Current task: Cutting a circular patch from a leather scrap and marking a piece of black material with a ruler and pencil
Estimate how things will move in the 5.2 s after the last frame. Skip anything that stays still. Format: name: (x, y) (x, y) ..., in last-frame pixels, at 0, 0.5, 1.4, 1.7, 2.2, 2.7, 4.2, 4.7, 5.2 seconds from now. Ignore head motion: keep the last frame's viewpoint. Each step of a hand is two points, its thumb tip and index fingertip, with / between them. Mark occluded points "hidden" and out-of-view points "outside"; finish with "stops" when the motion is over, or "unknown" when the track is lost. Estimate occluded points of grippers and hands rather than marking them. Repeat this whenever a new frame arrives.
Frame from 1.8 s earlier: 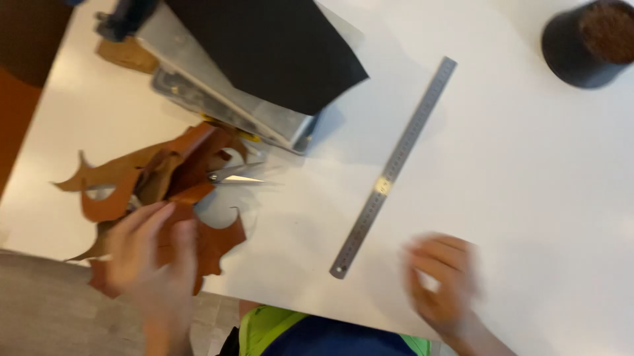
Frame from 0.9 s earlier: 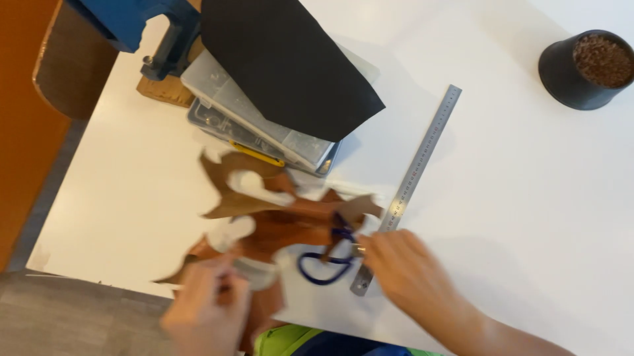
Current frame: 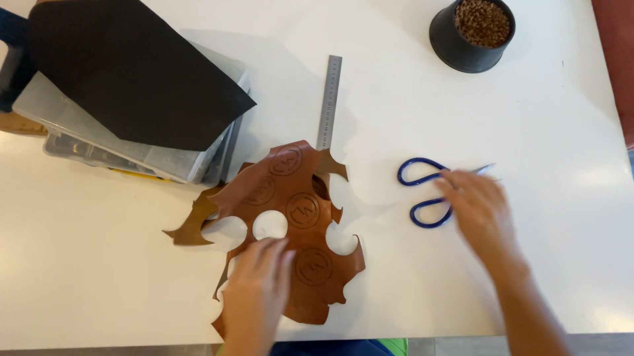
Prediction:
brown leather scrap with round logos: (287, 227) (291, 228) (282, 233) (286, 237) (288, 237) (303, 239) (345, 193) (350, 182) (366, 171)
blue-handled scissors: (443, 188) (464, 194) (485, 199) (487, 198) (483, 200) (488, 211) hidden (394, 308) (405, 307)
left hand: (290, 253)/(284, 239) (313, 264)/(272, 232) (297, 242)/(276, 261) (279, 231)/(257, 244) (265, 200)/(259, 179) (278, 182)/(249, 201) (360, 231)/(349, 207) (336, 220)/(333, 212) (329, 201)/(294, 157)
right hand: (460, 189)/(440, 181) (447, 230)/(457, 239) (484, 228)/(494, 218) (480, 221)/(506, 202) (480, 228)/(505, 210) (481, 239)/(515, 212) unknown

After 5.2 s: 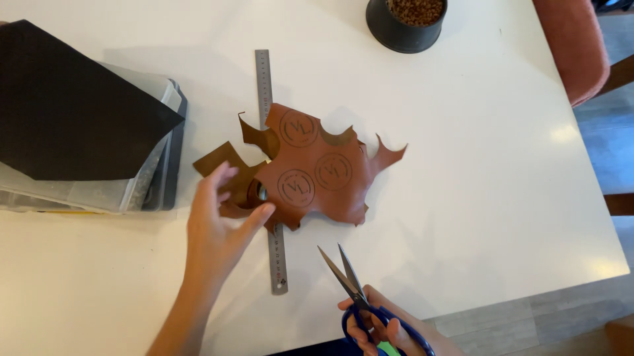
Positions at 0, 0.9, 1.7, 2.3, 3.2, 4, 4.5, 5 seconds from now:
brown leather scrap with round logos: (309, 170) (287, 194) (294, 210) (295, 215) (296, 219) (300, 223) (304, 227) (305, 229)
blue-handled scissors: (361, 304) (335, 275) (356, 299) (351, 296) (354, 299) (358, 308) (364, 314) (368, 320)
left hand: (272, 207)/(234, 167) (286, 235)/(287, 197) (306, 260)/(302, 222) (309, 264)/(303, 231) (313, 267)/(308, 233) (315, 274)/(313, 229) (320, 281)/(321, 247) (320, 285)/(323, 252)
right hand: (386, 307)/(340, 305) (350, 300)/(315, 273) (359, 281)/(340, 302) (348, 325)/(342, 306) (355, 321)/(350, 313) (368, 274)/(360, 330) (369, 301)/(365, 330) (379, 304)/(371, 328)

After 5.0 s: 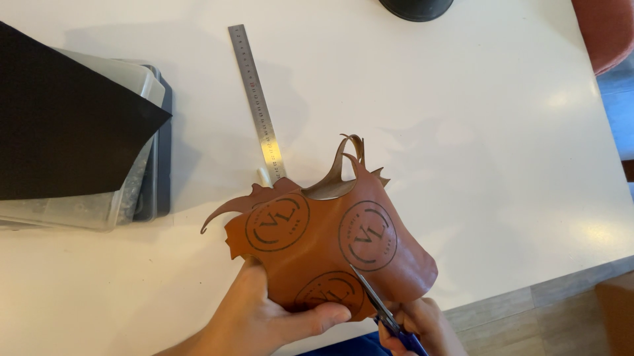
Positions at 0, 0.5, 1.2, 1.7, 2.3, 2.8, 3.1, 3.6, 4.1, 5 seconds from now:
brown leather scrap with round logos: (325, 244) (328, 248) (322, 223) (308, 214) (313, 222) (309, 233) (309, 232) (301, 243) (307, 246) (314, 248)
blue-handled scissors: (384, 315) (388, 318) (378, 300) (353, 295) (345, 300) (340, 304) (342, 306) (344, 306) (353, 313) (359, 316)
left hand: (346, 308)/(343, 265) (347, 312)/(346, 271) (320, 289)/(286, 227) (267, 292)/(304, 263) (283, 265)/(277, 235) (255, 277)/(247, 231) (270, 284)/(250, 251) (280, 293)/(239, 276) (274, 298)/(237, 278) (276, 297)/(248, 270)
right hand: (395, 299)/(387, 323) (398, 297)/(380, 312) (382, 324)/(361, 296) (358, 327)/(339, 304) (378, 340)/(320, 292) (359, 278)/(323, 297) (361, 272)/(319, 307) (377, 288)/(315, 307) (378, 292)/(329, 282) (376, 283)/(340, 317)

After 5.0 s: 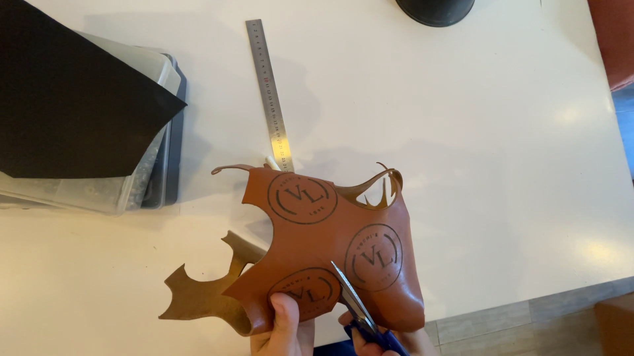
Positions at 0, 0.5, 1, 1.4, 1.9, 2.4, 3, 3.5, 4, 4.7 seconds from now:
brown leather scrap with round logos: (322, 247) (327, 245) (296, 215) (315, 218) (316, 217) (294, 202) (301, 207) (306, 208) (310, 216) (316, 224)
blue-handled scissors: (363, 318) (363, 317) (413, 341) (373, 315) (356, 291) (334, 269) (336, 272) (343, 277) (350, 285) (360, 293)
left hand: (282, 294)/(255, 265) (279, 289)/(253, 260) (256, 248)/(268, 205) (270, 258)/(285, 216) (302, 269)/(302, 235) (282, 247)/(276, 218) (285, 258)/(289, 226) (289, 261)/(294, 229) (289, 270)/(293, 231) (292, 275)/(301, 241)
right hand: (381, 287)/(342, 319) (372, 294)/(341, 316) (401, 343)/(387, 349) (427, 337)/(349, 328) (406, 329)/(313, 258) (385, 293)/(298, 248) (362, 275)/(311, 272) (394, 297)/(322, 282) (350, 285)/(329, 291) (350, 296)/(342, 298)

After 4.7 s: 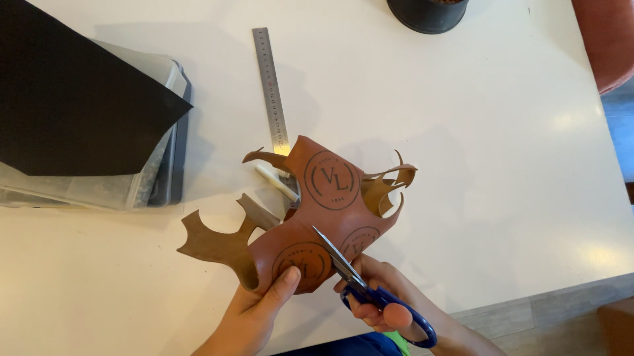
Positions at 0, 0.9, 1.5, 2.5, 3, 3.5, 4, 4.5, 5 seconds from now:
brown leather scrap with round logos: (317, 220) (322, 226) (323, 231) (328, 237) (330, 212) (330, 191) (323, 187) (314, 202) (315, 214)
blue-handled scissors: (360, 287) (367, 290) (372, 293) (380, 295) (352, 281) (354, 259) (344, 263) (343, 275) (351, 276)
left hand: (294, 269)/(303, 237) (294, 275)/(308, 245) (296, 277)/(314, 249) (299, 280)/(318, 254) (255, 340)/(281, 233) (264, 257)/(251, 224) (256, 270)/(321, 220) (283, 231)/(285, 196) (292, 251)/(290, 209)
right hand: (351, 289)/(342, 292) (399, 314)/(354, 299) (398, 316)/(373, 303) (411, 318)/(372, 303) (362, 312)/(325, 264) (348, 284)/(346, 256) (334, 296)/(340, 254) (358, 319)/(329, 271) (396, 328)/(314, 238)

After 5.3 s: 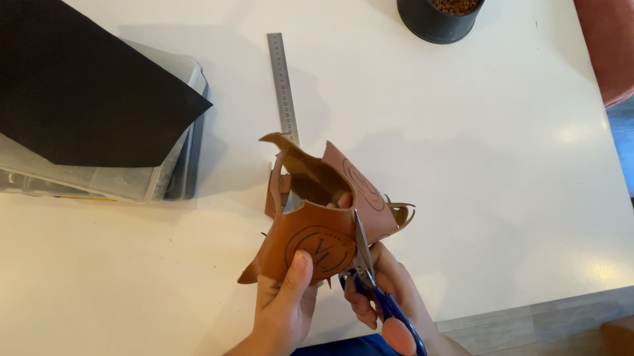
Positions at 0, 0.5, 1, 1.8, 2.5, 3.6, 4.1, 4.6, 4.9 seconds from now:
brown leather scrap with round logos: (322, 216) (320, 214) (316, 217) (311, 224) (310, 221) (306, 215) (300, 219) stops
blue-handled scissors: (368, 277) (369, 276) (365, 270) (367, 274) (363, 274) (360, 289) (352, 276) stops
left hand: (299, 258)/(302, 218) (302, 251)/(303, 213) (298, 251)/(300, 217) (299, 258)/(297, 215) (294, 257)/(295, 221) (318, 239)/(301, 209) (320, 247)/(293, 189) (319, 248)/(296, 195) (317, 250)/(294, 197)
right hand: (360, 274)/(358, 281) (415, 314)/(343, 276) (392, 287)/(354, 277) (379, 284)/(354, 282) (356, 269)/(349, 279) (400, 313)/(326, 281) (339, 268)/(321, 269) (375, 289)/(323, 262) (342, 269)/(335, 276)

